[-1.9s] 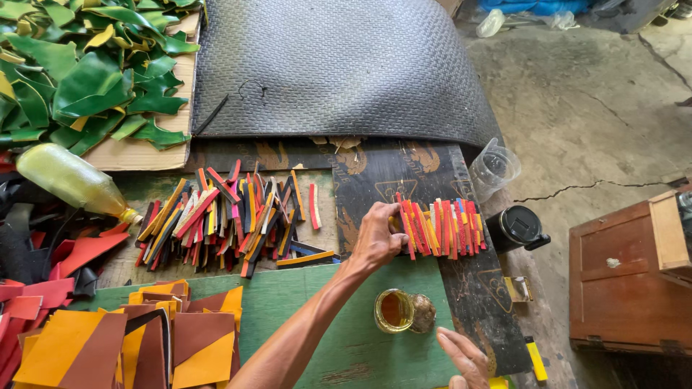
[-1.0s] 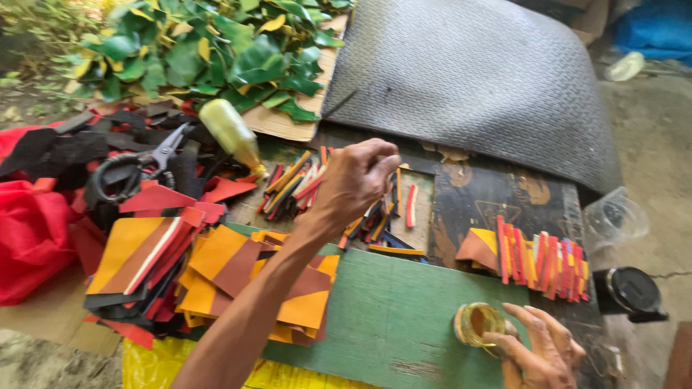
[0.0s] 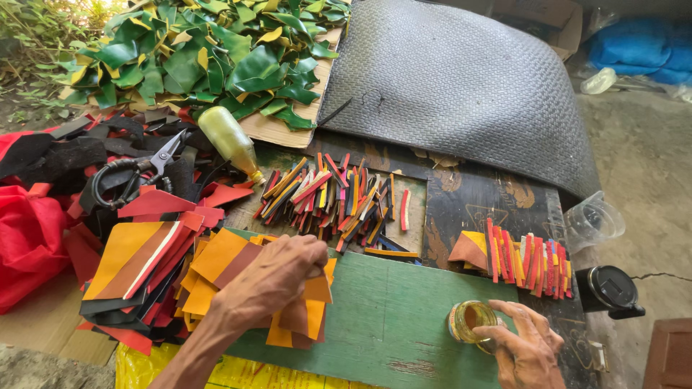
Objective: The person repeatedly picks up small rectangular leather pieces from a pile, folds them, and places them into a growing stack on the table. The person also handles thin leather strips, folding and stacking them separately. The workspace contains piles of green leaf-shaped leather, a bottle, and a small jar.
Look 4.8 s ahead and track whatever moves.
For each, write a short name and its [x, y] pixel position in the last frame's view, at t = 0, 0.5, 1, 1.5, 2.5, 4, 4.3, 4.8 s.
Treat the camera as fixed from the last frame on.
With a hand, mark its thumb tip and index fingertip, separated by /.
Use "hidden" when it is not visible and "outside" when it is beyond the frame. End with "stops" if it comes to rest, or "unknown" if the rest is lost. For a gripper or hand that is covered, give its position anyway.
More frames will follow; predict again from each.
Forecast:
yellow and brown leather piece: [315, 286] [395, 321] [386, 310] stops
red and cream leather strip: hidden hidden hidden hidden [375, 207] [385, 278] [391, 280] [381, 277]
left hand: [311, 269]/[312, 266] [395, 312]/[407, 279] [377, 284]/[384, 269] [307, 175]/[306, 181] [370, 213]/[383, 204] [380, 274]/[384, 272] [377, 272]/[384, 273] [387, 259]/[393, 252]
right hand: [496, 340]/[481, 332] [497, 341]/[480, 333] [494, 340]/[480, 335] [477, 347]/[468, 328] [396, 330]/[427, 294] [382, 333]/[428, 296] [382, 333]/[426, 295] [494, 338]/[479, 323]

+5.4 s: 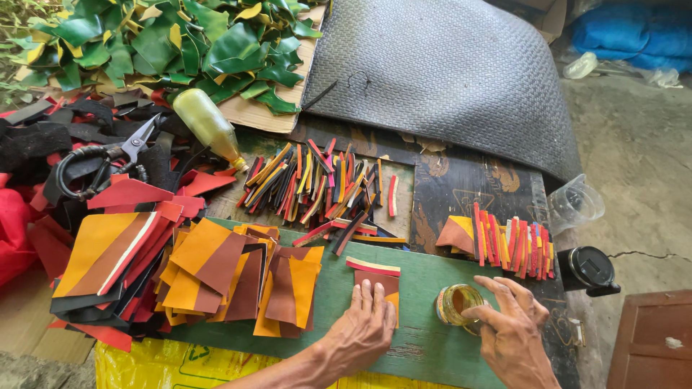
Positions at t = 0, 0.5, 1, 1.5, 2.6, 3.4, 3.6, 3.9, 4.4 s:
yellow and brown leather piece: [381, 294] [395, 308] [413, 342] [399, 319] [397, 309] [400, 314] [402, 314] [393, 303] [377, 308]
left hand: [378, 324]/[383, 297] [369, 334]/[384, 312] [395, 365]/[394, 319] [409, 347]/[405, 317] [406, 332]/[401, 304] [411, 339]/[405, 310] [413, 341]/[406, 313] [407, 324]/[400, 296] [381, 329]/[374, 304]
right hand: [482, 320]/[468, 317] [500, 329]/[488, 313] [439, 345]/[482, 312] [437, 342]/[454, 310] [427, 361]/[426, 331] [450, 343]/[446, 302] [449, 342]/[446, 301] [427, 373]/[427, 332] [486, 329]/[471, 314]

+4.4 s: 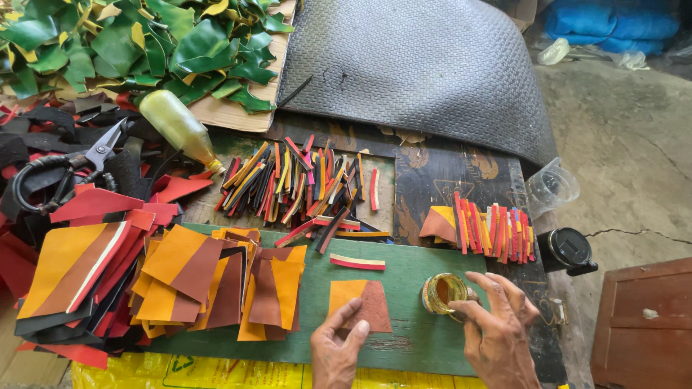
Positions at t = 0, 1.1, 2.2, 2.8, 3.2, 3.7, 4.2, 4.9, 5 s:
yellow and brown leather piece: [361, 306] [435, 217] stops
red and cream leather strip: [357, 261] [357, 261] [367, 262] [384, 299] [393, 332] [401, 338] [398, 328] [395, 318] [391, 313]
left hand: [366, 326]/[359, 302] [439, 227]/[433, 215] [354, 263]/[358, 256] [385, 321]/[390, 308] [395, 337]/[396, 305] [396, 352]/[401, 312] [396, 340]/[397, 298] [395, 330]/[393, 288] [393, 325]/[389, 283]
right hand: [468, 318]/[453, 305] [466, 309]/[451, 301] [465, 307]/[450, 302] [459, 319]/[446, 303] [407, 342]/[419, 305] [412, 339]/[416, 304] [413, 353]/[409, 318] [406, 357]/[402, 329] [415, 365]/[407, 344]

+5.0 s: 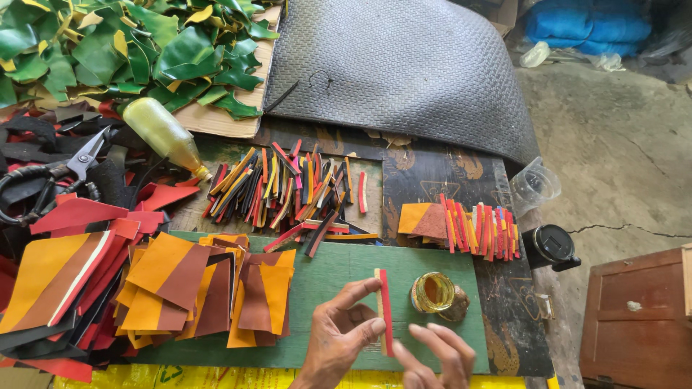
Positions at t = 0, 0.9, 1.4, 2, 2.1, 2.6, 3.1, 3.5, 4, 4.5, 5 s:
red and cream leather strip: [384, 312] [383, 299] [401, 325] [404, 310] [403, 302] [424, 226] [448, 226] [451, 227] [438, 220] stops
yellow and brown leather piece: [263, 299] [263, 299] [263, 299] [263, 299] [263, 299] [263, 299] [263, 299] [263, 299] [263, 299] [273, 302] [280, 315]
left hand: [386, 325]/[381, 283] [386, 319]/[378, 270] [397, 346]/[399, 293] [404, 330]/[400, 281] [403, 321]/[398, 272] [424, 240]/[417, 203] [444, 231]/[439, 204] [443, 237]/[441, 198] [425, 228]/[429, 204] [272, 303]/[269, 254] [281, 294]/[275, 280]
right hand: [408, 363]/[400, 343] [404, 363]/[400, 321] [428, 341]/[422, 296] [417, 357]/[416, 311] [413, 365]/[412, 318] [460, 360]/[455, 332] [465, 364]/[466, 336] [469, 365]/[472, 336] [468, 362]/[470, 335] [434, 372]/[441, 333] [428, 360]/[447, 325]

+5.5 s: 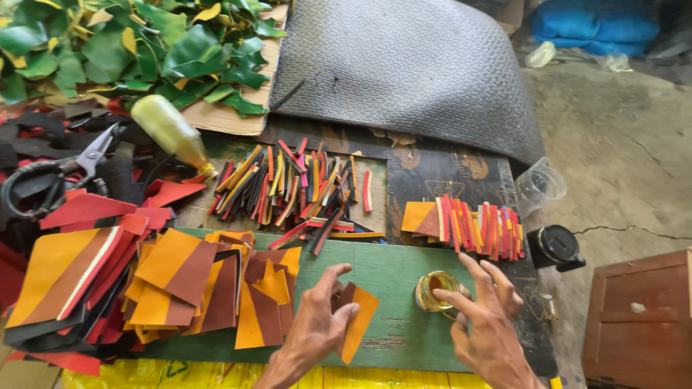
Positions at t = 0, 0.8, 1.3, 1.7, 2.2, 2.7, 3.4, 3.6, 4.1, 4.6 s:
yellow and brown leather piece: [355, 321] [365, 322] [365, 320] [381, 332] [388, 324] [387, 318] [384, 327] [384, 316] [379, 292] [380, 301]
left hand: [354, 307]/[348, 265] [359, 311]/[364, 300] [358, 308]/[362, 297] [370, 319]/[364, 296] [368, 318]/[362, 295] [368, 301]/[355, 267] [374, 306]/[355, 288] [370, 297]/[352, 283] [361, 276]/[350, 268] [362, 282]/[347, 275]
right hand: [466, 323]/[439, 293] [465, 314]/[439, 300] [465, 310]/[446, 301] [416, 328]/[429, 288] [423, 315]/[446, 274] [403, 333]/[439, 289] [407, 312]/[440, 275] [406, 300]/[441, 263] [406, 275]/[429, 245] [402, 284]/[425, 253]

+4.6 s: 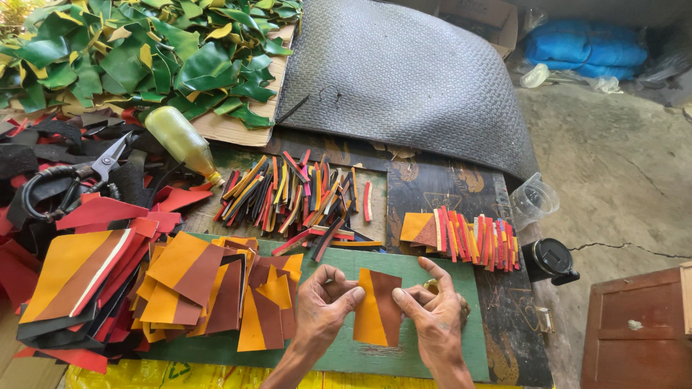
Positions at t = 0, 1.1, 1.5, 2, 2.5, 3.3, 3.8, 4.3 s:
yellow and brown leather piece: [377, 308] [359, 295] [360, 301] [360, 295] [359, 320] [363, 323] [360, 320] [353, 311]
left hand: [360, 290]/[345, 283] [347, 323]/[356, 291] [354, 333]/[358, 298] [359, 316]/[362, 286] [365, 322]/[367, 310] [368, 316]/[374, 305] [367, 314]/[371, 303] [363, 308]/[363, 297]
right hand: [399, 291]/[421, 261] [364, 323]/[392, 279] [385, 328]/[410, 292] [385, 315]/[408, 283] [388, 327]/[418, 286] [406, 344]/[403, 305] [401, 343]/[398, 308] [398, 350]/[394, 324]

